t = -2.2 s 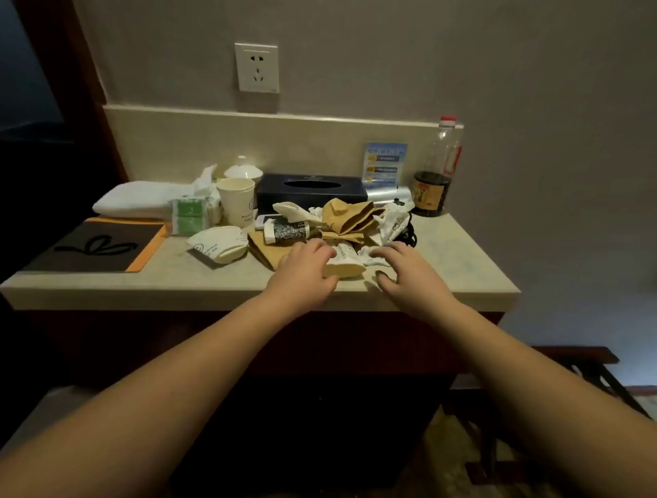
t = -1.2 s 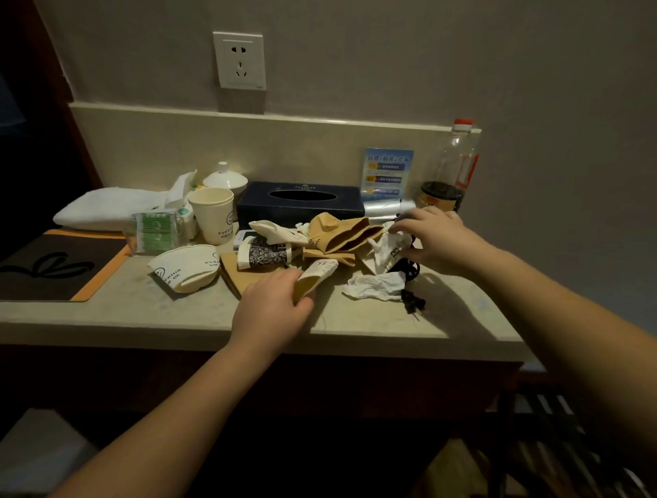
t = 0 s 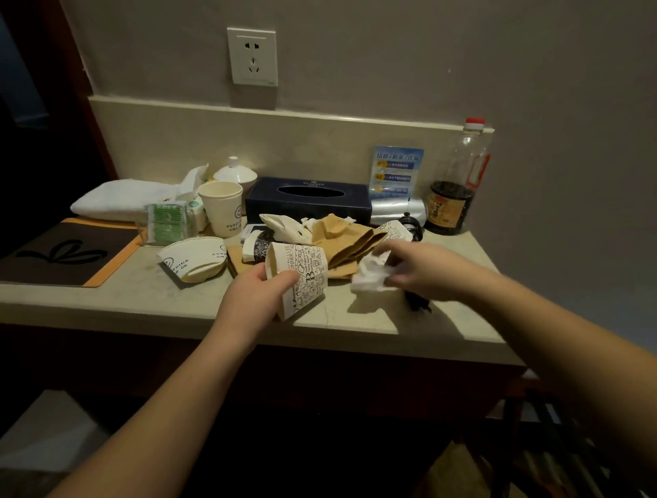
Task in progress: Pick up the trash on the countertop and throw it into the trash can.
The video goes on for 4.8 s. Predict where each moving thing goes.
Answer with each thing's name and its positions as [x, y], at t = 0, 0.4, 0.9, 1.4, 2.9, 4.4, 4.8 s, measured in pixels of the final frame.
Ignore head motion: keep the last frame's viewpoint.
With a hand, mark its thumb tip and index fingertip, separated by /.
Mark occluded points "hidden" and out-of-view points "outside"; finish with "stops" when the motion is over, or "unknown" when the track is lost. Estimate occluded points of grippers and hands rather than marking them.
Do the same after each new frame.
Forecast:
flattened white paper cup with black lettering: [300, 276] [303, 276] [300, 277] [323, 291] outside outside outside
crumpled white tissue wad: [374, 273] [346, 213] [332, 217] [429, 248] outside hidden outside
flattened brown paper cup: [338, 235] [338, 235] [326, 235] [397, 251] outside outside outside
left hand: [293, 265]/[290, 255] [295, 269]/[297, 261] [291, 269]/[291, 266] [307, 288]/[313, 280] outside outside [420, 465]/[415, 444]
right hand: [381, 279]/[368, 258] [350, 219]/[355, 213] [338, 228]/[349, 219] [426, 262]/[438, 244] outside outside [481, 497]/[475, 474]

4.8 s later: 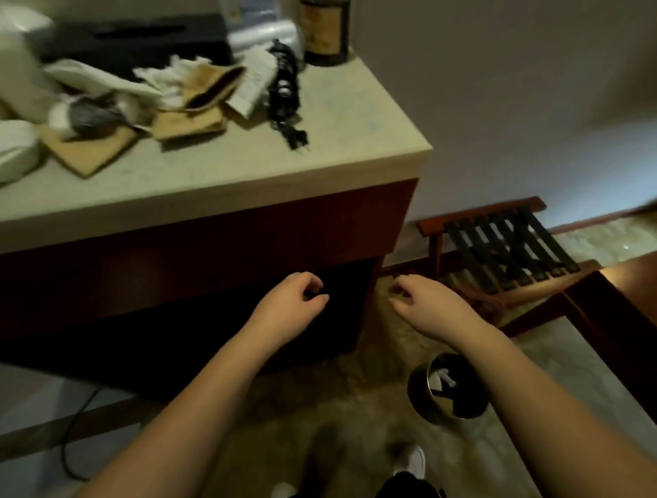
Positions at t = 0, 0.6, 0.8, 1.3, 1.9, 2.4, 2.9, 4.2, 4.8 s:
flattened white paper cup with round logo: [14, 149] [14, 149] [14, 149] [25, 151] [18, 147] outside outside outside outside
crushed white paper cup with koala print: [97, 79] [97, 79] [97, 79] [97, 79] [88, 81] outside outside outside [4, 141]
flattened black patterned paper cup: [92, 115] [92, 115] [92, 115] [92, 115] [92, 115] [92, 115] [92, 115] [50, 43] [176, 100]
left hand: [330, 289]/[327, 276] [12, 252]/[13, 250] outside outside outside outside outside outside outside
right hand: [387, 297]/[384, 284] [211, 252]/[201, 243] [148, 196]/[139, 191] [103, 93]/[77, 34] [95, 95]/[59, 48] outside outside [54, 44]/[43, 30] [165, 84]/[156, 74]

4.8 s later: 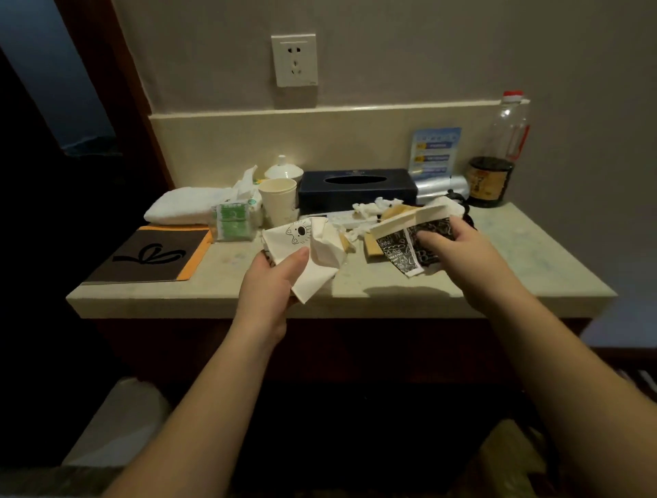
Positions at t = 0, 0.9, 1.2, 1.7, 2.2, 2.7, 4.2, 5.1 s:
flattened white paper cup with round logo: [269, 249] [559, 390] [624, 455] outside outside outside hidden hidden
crushed white paper cup with koala print: [308, 254] [548, 417] [597, 494] outside outside outside outside hidden
flattened black patterned paper cup: [416, 239] outside outside outside outside outside hidden hidden
left hand: [305, 247]/[296, 236] [602, 415]/[586, 392] outside/[640, 461] outside outside outside [477, 392]/[480, 391] [321, 242]/[318, 236]
right hand: [417, 231]/[412, 224] outside outside outside outside outside [527, 421]/[518, 417] [420, 271]/[413, 256]

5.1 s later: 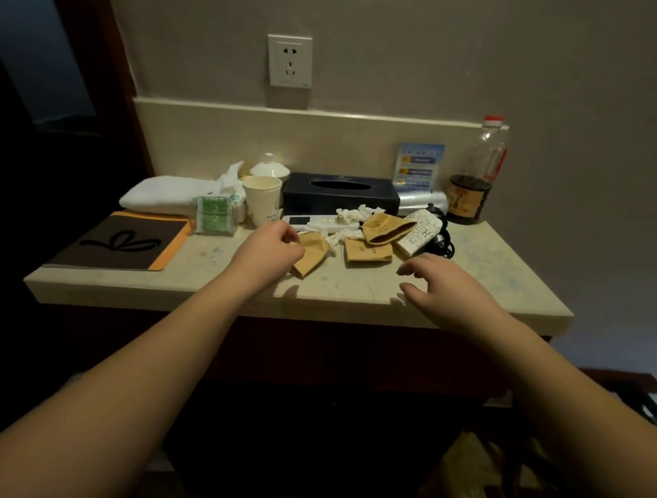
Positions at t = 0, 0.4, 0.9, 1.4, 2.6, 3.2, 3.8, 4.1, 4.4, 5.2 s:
flattened brown paper cup: [311, 253] [308, 254] [302, 263] [290, 241] [255, 245] [258, 240] [290, 237] [293, 231] [294, 230] [300, 228]
flattened brown paper cup: [368, 252] [368, 252] [360, 243] [377, 233] [235, 219] [239, 213] [269, 210] [273, 203] [273, 201] [280, 200]
crumpled white tissues: [339, 237] [339, 237] [339, 237] [339, 237] [316, 230] [313, 201] [345, 252] [341, 193] [375, 203] [368, 193]
left hand: [303, 244]/[301, 238] [317, 245]/[298, 225] [304, 251]/[285, 242] [292, 239]/[282, 237] [253, 235]/[245, 232] [257, 229]/[250, 225] [290, 225]/[283, 220] [292, 218]/[285, 214] [293, 217]/[283, 212] [299, 215]/[292, 212]
right hand: [398, 281]/[392, 266] [362, 254]/[351, 234] [361, 242]/[355, 232] [374, 217]/[373, 217] [320, 242]/[304, 216] [319, 206]/[312, 204] [350, 259]/[341, 247] [347, 199]/[338, 183] [380, 202]/[371, 194] [371, 186]/[370, 186]

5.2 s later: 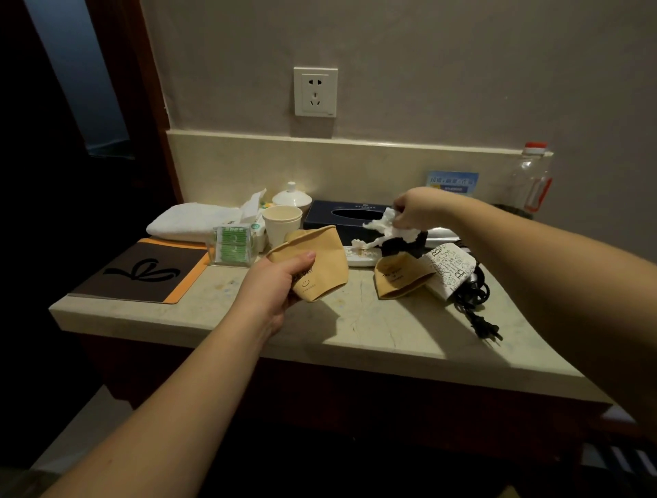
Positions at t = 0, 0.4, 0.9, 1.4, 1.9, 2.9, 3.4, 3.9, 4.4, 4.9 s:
flattened brown paper cup: [316, 265] [334, 266] [466, 356] outside outside outside stops
flattened brown paper cup: [297, 235] [310, 236] [479, 321] outside outside hidden hidden hidden hidden hidden
crumpled white tissues: [391, 226] [429, 204] [627, 394] outside outside outside outside hidden hidden hidden
left hand: [315, 253]/[308, 249] [330, 257]/[325, 251] [492, 357]/[482, 331] outside outside outside outside outside [589, 418]/[591, 415] [417, 277]/[400, 254]
right hand: [394, 219]/[394, 218] [432, 203]/[429, 195] [634, 402]/[625, 380] outside outside outside outside outside [649, 427]/[636, 425] [469, 253]/[483, 252]

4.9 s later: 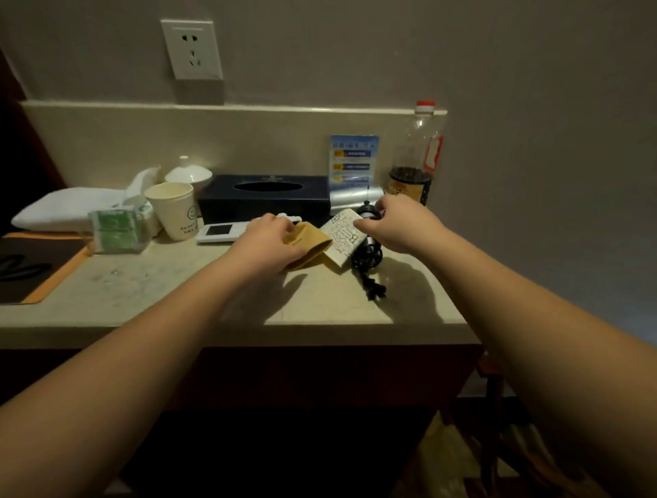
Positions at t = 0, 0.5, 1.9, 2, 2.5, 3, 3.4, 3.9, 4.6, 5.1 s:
flattened brown paper cup: [309, 244] [311, 245] [272, 237] [272, 235] [263, 230] [252, 230] [347, 239] [605, 358] outside outside
flattened white paper cup with black lettering: [343, 236] [342, 237] [328, 256] [329, 252] [323, 253] [323, 235] [437, 243] outside outside outside
small crumpled white tissue: [288, 219] hidden [285, 219] [285, 219] [271, 217] [269, 208] [367, 200] [627, 311] outside outside
left hand: [309, 247]/[295, 224] [304, 238]/[295, 222] [272, 222]/[266, 226] [270, 224]/[264, 229] [259, 210]/[255, 215] [253, 192]/[251, 197] [354, 191]/[342, 193] [618, 313]/[593, 299] outside/[626, 490] outside
right hand: [353, 218]/[373, 215] [347, 228]/[364, 228] [316, 242]/[324, 233] [312, 240]/[324, 229] [301, 240]/[318, 235] [304, 223]/[315, 218] [437, 228]/[434, 223] outside outside outside

